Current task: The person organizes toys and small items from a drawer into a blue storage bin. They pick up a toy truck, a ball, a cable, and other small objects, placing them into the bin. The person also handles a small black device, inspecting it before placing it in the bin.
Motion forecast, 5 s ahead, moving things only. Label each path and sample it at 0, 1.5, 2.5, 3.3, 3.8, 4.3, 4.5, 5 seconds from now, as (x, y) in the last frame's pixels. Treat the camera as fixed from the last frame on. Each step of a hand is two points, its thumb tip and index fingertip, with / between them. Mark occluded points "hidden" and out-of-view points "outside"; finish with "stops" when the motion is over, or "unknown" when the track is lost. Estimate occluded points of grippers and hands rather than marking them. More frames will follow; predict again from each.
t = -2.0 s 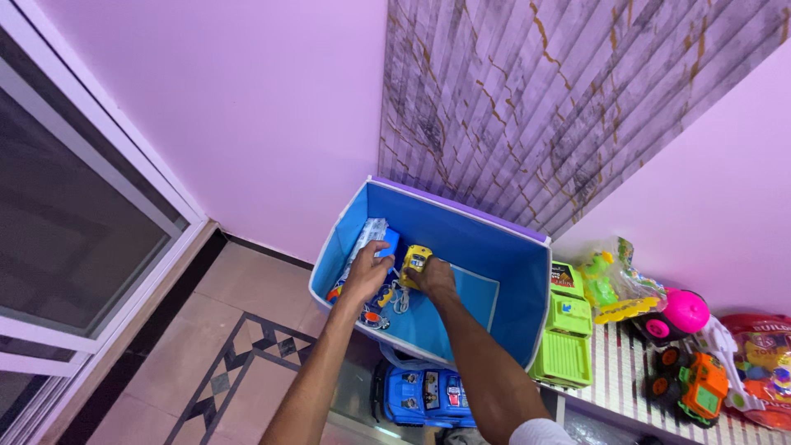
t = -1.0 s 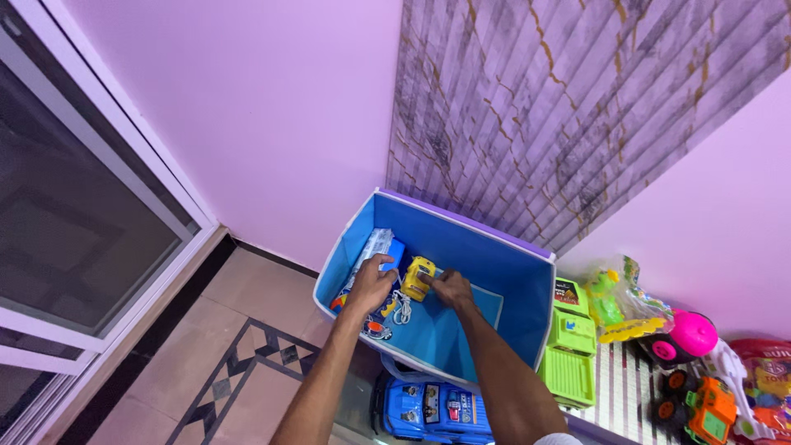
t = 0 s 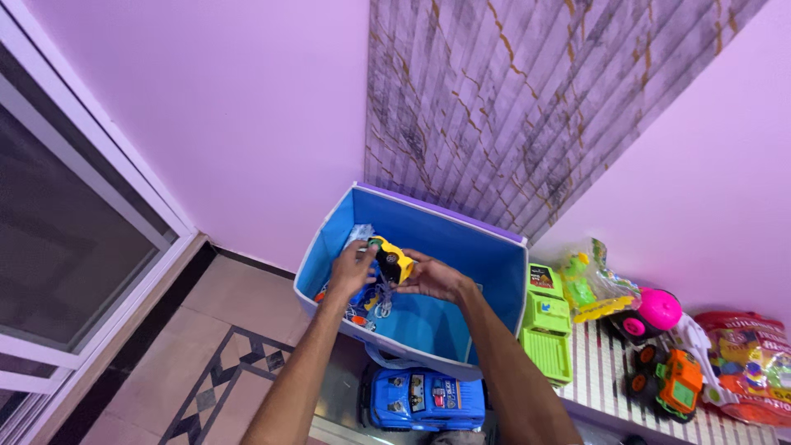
small round green piece: (376, 244) (373, 259) (375, 264) (502, 257) (551, 346) (565, 350) (588, 360) hidden
lime green toy truck: (548, 323) (548, 323) (548, 323) (548, 323) (548, 323) (562, 321) (574, 330) (601, 334)
small teal and pink toy: hidden hidden hidden hidden hidden (560, 288) (539, 283) (515, 287)
left hand: (374, 247)/(367, 245) (372, 259)/(370, 256) (374, 261)/(374, 256) (490, 253)/(491, 258) (552, 307)/(559, 304) (537, 310)/(549, 314) (519, 311)/(524, 312) (512, 335)/(519, 302)
right hand: (412, 273)/(392, 252) (390, 285)/(404, 257) (402, 285)/(411, 256) (505, 269)/(506, 250) (548, 350)/(560, 345) (534, 360)/(592, 328) (560, 378)/(612, 337) (608, 339)/(627, 318)

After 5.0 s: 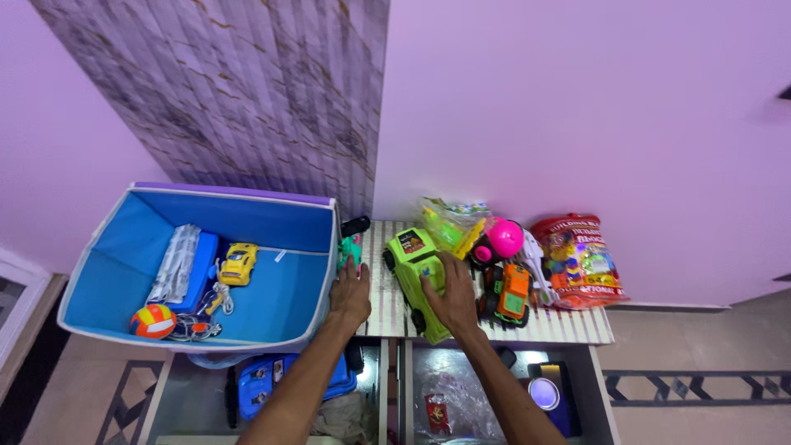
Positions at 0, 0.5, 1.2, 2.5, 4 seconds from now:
small teal and pink toy: (350, 251) (343, 280) (342, 292) (364, 281) (364, 281)
black toy car: (355, 226) (355, 226) (353, 242) (468, 294) (534, 396)
left hand: (360, 298)/(362, 263) (360, 332)/(357, 293) (360, 337)/(352, 306) (446, 281)/(443, 266) (489, 360)/(496, 334)
right hand: (423, 281)/(439, 255) (381, 277)/(378, 261) (361, 255)/(361, 233) (464, 301)/(463, 269) (490, 386)/(515, 351)

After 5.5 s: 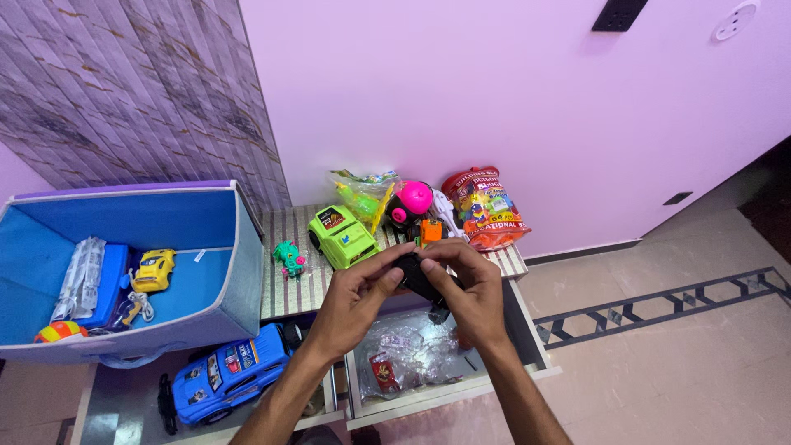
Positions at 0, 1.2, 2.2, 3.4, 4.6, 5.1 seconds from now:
black toy car: (417, 276) (418, 284) (401, 260) (407, 282) (383, 280) (376, 288)
left hand: (399, 275)/(408, 247) (402, 291)/(400, 259) (397, 269)/(393, 243) (390, 285)/(384, 266) (374, 279)/(366, 271) (368, 281)/(358, 276)
right hand: (427, 266)/(423, 256) (425, 279)/(417, 257) (406, 256)/(407, 244) (405, 254)/(392, 257) (382, 259)/(379, 268) (375, 261)/(368, 275)

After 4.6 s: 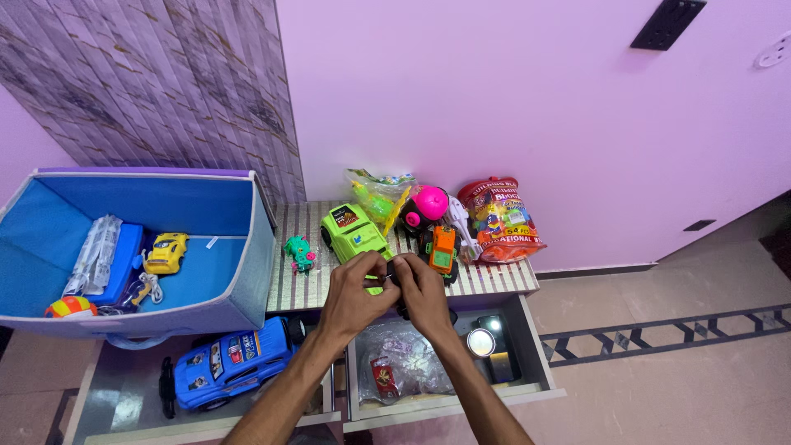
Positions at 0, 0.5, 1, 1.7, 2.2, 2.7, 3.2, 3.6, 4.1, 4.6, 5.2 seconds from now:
black toy car: (398, 282) (390, 289) (387, 293) (413, 279) (419, 277) (423, 291) (419, 273) (422, 267) (417, 267) (400, 269) (405, 268)
left hand: (390, 281)/(383, 272) (383, 282)/(374, 276) (380, 285)/(367, 278) (396, 271)/(389, 263) (401, 276)/(395, 263) (404, 302)/(416, 260) (405, 294)/(414, 252) (404, 287)/(410, 246) (402, 286)/(403, 242) (378, 248)/(403, 230) (409, 260)/(409, 247)
right hand: (399, 261)/(395, 270) (391, 262)/(383, 275) (386, 266)/(378, 283) (427, 266)/(394, 254) (437, 255)/(399, 246) (441, 272)/(418, 285) (435, 266)/(428, 256) (419, 273)/(421, 251) (419, 266)/(419, 252) (418, 258)/(412, 243) (419, 262)/(422, 246)

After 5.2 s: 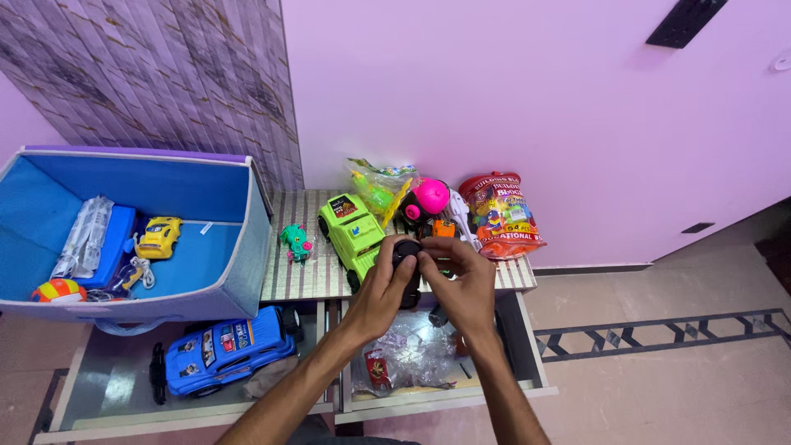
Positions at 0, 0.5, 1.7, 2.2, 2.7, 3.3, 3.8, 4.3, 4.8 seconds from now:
black toy car: (407, 263) (410, 259) (385, 256) (385, 264) (386, 269) (395, 273) (387, 264) (386, 256) (381, 256)
left hand: (411, 257)/(411, 242) (417, 257)/(416, 244) (381, 249)/(379, 253) (386, 247)/(391, 257) (384, 251)/(394, 260) (389, 250)/(401, 266) (380, 244)/(387, 264) (384, 244)/(380, 252) (377, 244)/(374, 254)
right hand: (421, 258)/(425, 241) (427, 256)/(421, 240) (397, 255)/(396, 244) (401, 258)/(402, 251) (402, 259)/(403, 255) (411, 273)/(415, 264) (403, 265)/(404, 254) (395, 254)/(389, 255) (388, 255)/(382, 255)

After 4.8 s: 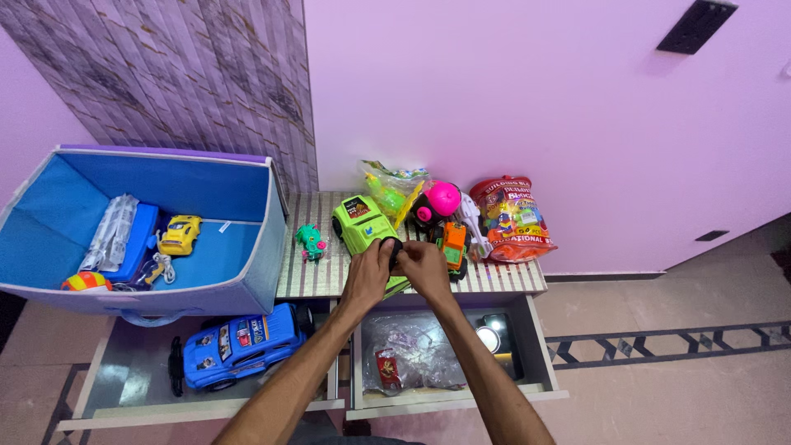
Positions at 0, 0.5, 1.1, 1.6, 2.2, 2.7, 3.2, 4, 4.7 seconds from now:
black toy car: (393, 253) (390, 258) (400, 266) (402, 269) (406, 271) (403, 269) (391, 259) (393, 258) (398, 261)
left hand: (390, 240)/(387, 251) (382, 238)/(392, 256) (390, 242)/(408, 263) (393, 247)/(414, 266) (395, 250)/(412, 269) (392, 250)/(411, 267) (370, 238)/(394, 242) (375, 242)/(400, 243) (381, 245)/(402, 248)
right hand: (400, 252)/(394, 253) (402, 254)/(400, 249) (410, 259)/(415, 254) (412, 262)/(418, 256) (417, 261)/(421, 261) (415, 260)/(417, 257) (410, 261)/(407, 248) (412, 254)/(411, 245) (415, 254)/(412, 247)

